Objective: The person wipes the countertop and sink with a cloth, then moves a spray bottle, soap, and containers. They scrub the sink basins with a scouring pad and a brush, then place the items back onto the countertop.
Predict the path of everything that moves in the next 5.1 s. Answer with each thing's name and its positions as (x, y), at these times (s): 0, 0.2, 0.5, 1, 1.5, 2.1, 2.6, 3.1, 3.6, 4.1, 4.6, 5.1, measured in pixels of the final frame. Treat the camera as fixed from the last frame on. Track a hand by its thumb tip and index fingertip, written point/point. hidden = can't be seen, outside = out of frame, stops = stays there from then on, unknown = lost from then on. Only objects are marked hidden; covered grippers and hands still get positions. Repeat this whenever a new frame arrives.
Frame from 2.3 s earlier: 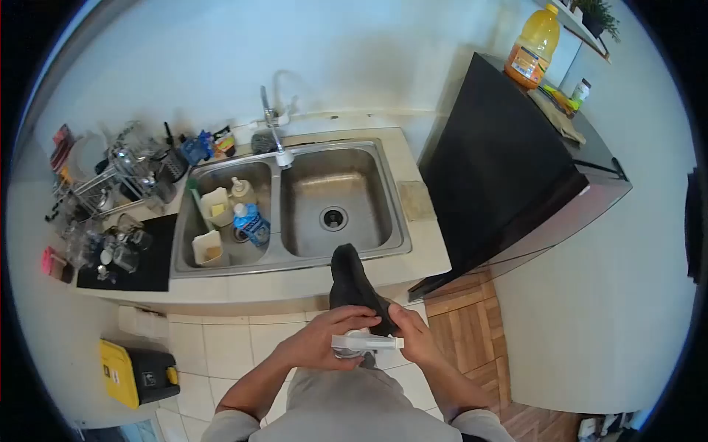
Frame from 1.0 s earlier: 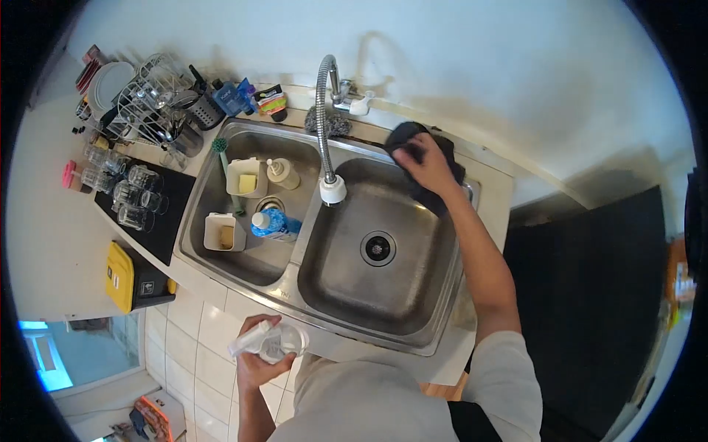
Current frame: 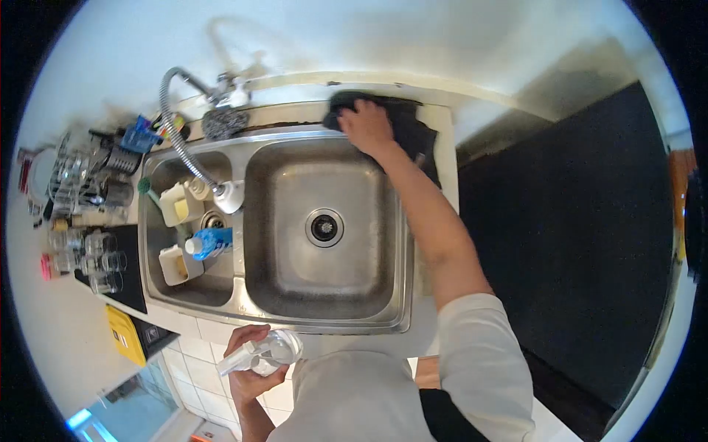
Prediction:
black cloth: (393, 124) (433, 141) (470, 151) (471, 121) (407, 121) (384, 115) (323, 117) (331, 117) (431, 128) (448, 127) (358, 116) (498, 141)
clear spray bottle: (265, 352) (264, 352) (256, 351) (251, 353) (252, 356) (239, 364) (237, 371) (232, 372) (238, 369) (253, 394) (259, 405) (239, 394)
left hand: (289, 367)/(264, 336) (287, 366)/(262, 334) (279, 365)/(256, 333) (273, 367)/(246, 336) (277, 371)/(251, 341) (264, 375)/(239, 349) (263, 379)/(237, 356) (256, 378)/(230, 356) (259, 379)/(235, 356) (279, 408)/(255, 381) (282, 417)/(256, 391) (263, 406)/(237, 381)
right hand: (340, 120)/(349, 116) (404, 116)/(408, 118) (495, 117)/(491, 117) (476, 127)/(481, 127) (366, 123)/(371, 120) (346, 125)/(353, 117) (270, 144)/(275, 128) (279, 142)/(285, 123) (383, 137)/(392, 117) (453, 123)/(467, 121) (327, 131)/(329, 128) (524, 122)/(529, 99)

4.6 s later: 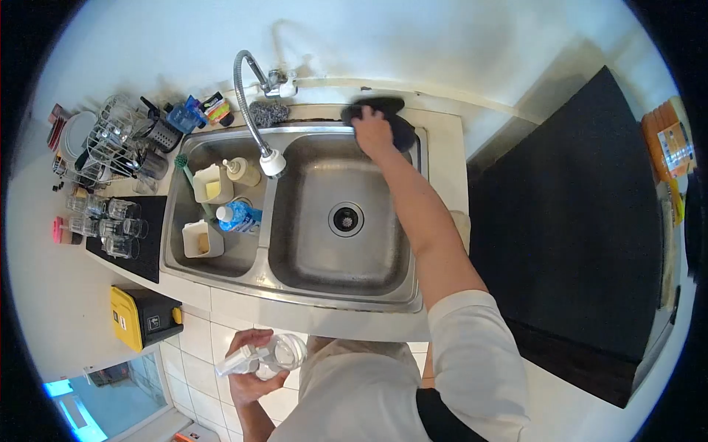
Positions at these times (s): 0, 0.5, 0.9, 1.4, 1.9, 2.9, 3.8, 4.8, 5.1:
black cloth: (384, 119) (499, 136) (430, 156) (439, 160) (439, 148) (403, 292) (293, 275) (468, 350) (436, 306)
clear spray bottle: (265, 356) (247, 343) (268, 342) (293, 341) (303, 341) outside outside outside (248, 438)
beige cleaning rag: (461, 229) (461, 229) (461, 229) (447, 235) (327, 302) (240, 417) (243, 416) (251, 423) (254, 414)
left hand: (288, 373)/(265, 341) (269, 361)/(248, 328) (291, 363)/(271, 328) (320, 362)/(308, 330) (328, 360)/(317, 327) outside/(248, 436) outside/(249, 437) outside/(252, 436) outside/(255, 432)
right hand: (358, 126)/(359, 125) (517, 114)/(519, 96) (438, 163)/(450, 140) (441, 260)/(448, 243) (408, 156)/(416, 149) (372, 318)/(383, 311) (242, 290)/(249, 268) (487, 384)/(495, 370) (417, 335)/(442, 322)

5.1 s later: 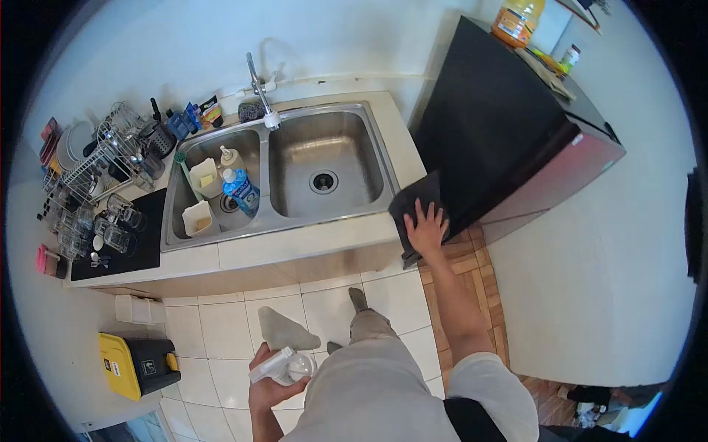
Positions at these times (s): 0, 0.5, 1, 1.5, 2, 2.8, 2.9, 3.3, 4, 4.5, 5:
black cloth: (416, 210) (399, 134) (390, 113) (421, 197) (249, 243) (364, 229) (336, 227) (271, 226) (292, 225) (257, 163) (265, 209)
clear spray bottle: (283, 366) (284, 257) (285, 208) (253, 257) (222, 356) (286, 334) (293, 339) (303, 363) (250, 294) (188, 270) (192, 246)
beige cleaning rag: (284, 329) (291, 227) (285, 184) (248, 220) (207, 331) (277, 298) (284, 302) (289, 329) (249, 261) (197, 245) (206, 221)
left hand: (309, 381)/(290, 353) (310, 267)/(296, 247) (309, 213)/(294, 195) (270, 264)/(258, 241) (236, 355)/(219, 341) (306, 341)/(290, 319) (317, 345)/(300, 322) (328, 364)/(305, 347) (272, 301)/(257, 280) (199, 275)/(197, 257) (202, 258)/(202, 237)
right hand: (410, 215)/(423, 198) (393, 128)/(407, 121) (389, 110)/(397, 107) (410, 202)/(416, 187) (249, 275)/(226, 262) (341, 249)/(339, 218) (311, 254)/(307, 222) (243, 230)/(250, 208) (268, 238)/(268, 218) (257, 162)/(266, 146) (266, 208)/(270, 195)

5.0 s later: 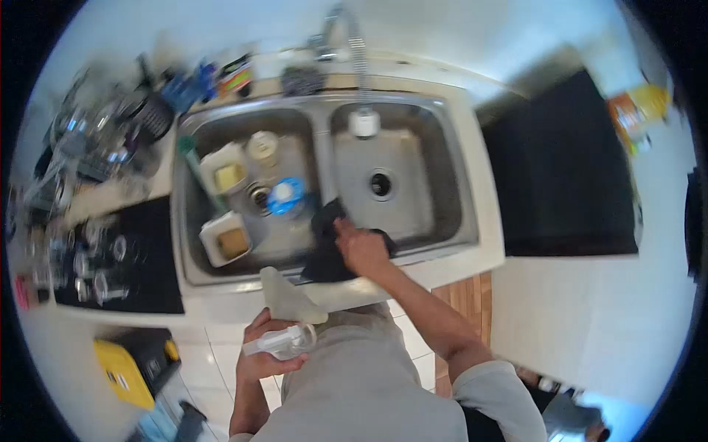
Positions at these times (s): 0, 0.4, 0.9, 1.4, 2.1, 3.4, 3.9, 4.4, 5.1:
black cloth: (337, 243) (482, 248) (479, 215) (476, 235) (476, 235) (476, 235) (476, 235) (479, 224) (453, 106)
clear spray bottle: (282, 341) (361, 312) (382, 308) (372, 306) (365, 311) (351, 323) (401, 333) (423, 328) (362, 334)
beige cleaning rag: (288, 298) (377, 265) (373, 260) (346, 261) (352, 257) (332, 276) (394, 285) (425, 279) (348, 284)
steel wool scourer: (302, 80) (302, 80) (302, 80) (296, 81) (375, 170) (380, 186) stops
small white brush: (288, 55) (288, 55) (288, 55) (288, 55) (288, 55) (386, 151) (399, 169) stops
left hand: (306, 357)/(295, 328) (379, 332)/(374, 298) (408, 315)/(391, 286) (398, 305)/(373, 283) (394, 312)/(375, 285) (380, 322)/(357, 299) (421, 338)/(410, 311) (443, 335)/(435, 309) (392, 335)/(367, 311)
right hand: (340, 242)/(341, 221) (512, 251)/(494, 245) (484, 196)/(492, 185) (321, 84)/(327, 72) (389, 154)/(387, 148) (389, 158)/(386, 148) (499, 169)/(499, 172) (481, 232)/(485, 226) (453, 100)/(465, 85)

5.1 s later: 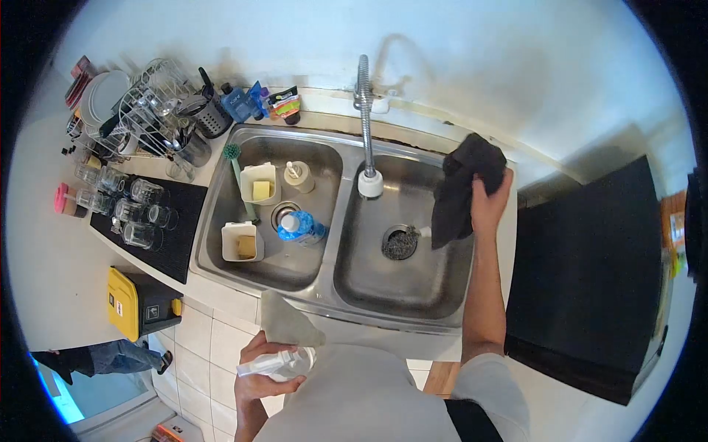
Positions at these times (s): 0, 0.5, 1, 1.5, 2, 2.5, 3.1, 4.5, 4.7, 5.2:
black cloth: (465, 186) (379, 126) (353, 130) (337, 140) (349, 182) (342, 209) (325, 279) (208, 234) (242, 282) (397, 313)
clear spray bottle: (279, 364) (259, 320) (259, 308) (262, 311) (267, 345) (267, 388) (237, 393) (149, 360) (152, 351) (189, 355)
beige cleaning rag: (288, 320) (277, 279) (279, 270) (279, 272) (278, 298) (275, 341) (244, 349) (152, 330) (161, 321) (214, 328)
left hand: (304, 378)/(292, 349) (283, 332)/(277, 302) (282, 321)/(281, 291) (284, 322)/(282, 294) (286, 358)/(281, 329) (292, 397)/(284, 372) (263, 402)/(252, 378) (163, 372)/(154, 350) (166, 366)/(159, 342) (205, 376)/(206, 351)
right hand: (474, 177)/(494, 162) (369, 141)/(374, 126) (346, 136)/(346, 124) (325, 152)/(323, 144) (343, 188)/(347, 179) (329, 214)/(332, 207) (316, 293)/(322, 283) (191, 241)/(199, 233) (217, 297)/(221, 285) (381, 309)/(392, 308)

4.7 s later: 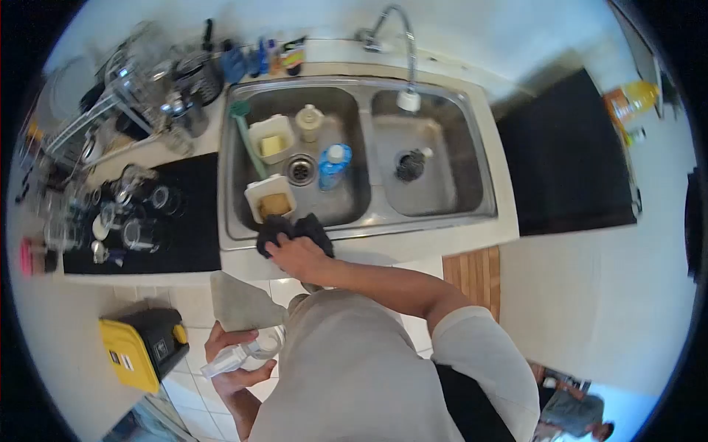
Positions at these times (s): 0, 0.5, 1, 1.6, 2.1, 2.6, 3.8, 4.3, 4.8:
black cloth: (294, 235) (456, 199) (486, 223) (511, 195) (476, 98) (445, 155) (485, 221) stops
clear spray bottle: (246, 354) (325, 309) (415, 262) (449, 234) (438, 229) (446, 253) (424, 288) (309, 286) (181, 170)
beige cleaning rag: (243, 303) (342, 256) (419, 219) (442, 197) (420, 192) (429, 206) (409, 243) (323, 229) (360, 196)
left hand: (274, 363)/(252, 335) (350, 327)/(344, 290) (428, 285)/(415, 250) (461, 252)/(453, 220) (458, 240)/(439, 215) (463, 260)/(449, 232) (441, 300)/(436, 269) (327, 305)/(317, 267) (208, 173)/(186, 159)
right hand: (275, 261)/(274, 246) (448, 200)/(452, 200) (479, 222)/(483, 226) (504, 190)/(515, 193) (472, 92)/(474, 98) (449, 137)/(445, 130) (466, 214)/(459, 188) (346, 233)/(328, 216) (370, 199)/(367, 188)

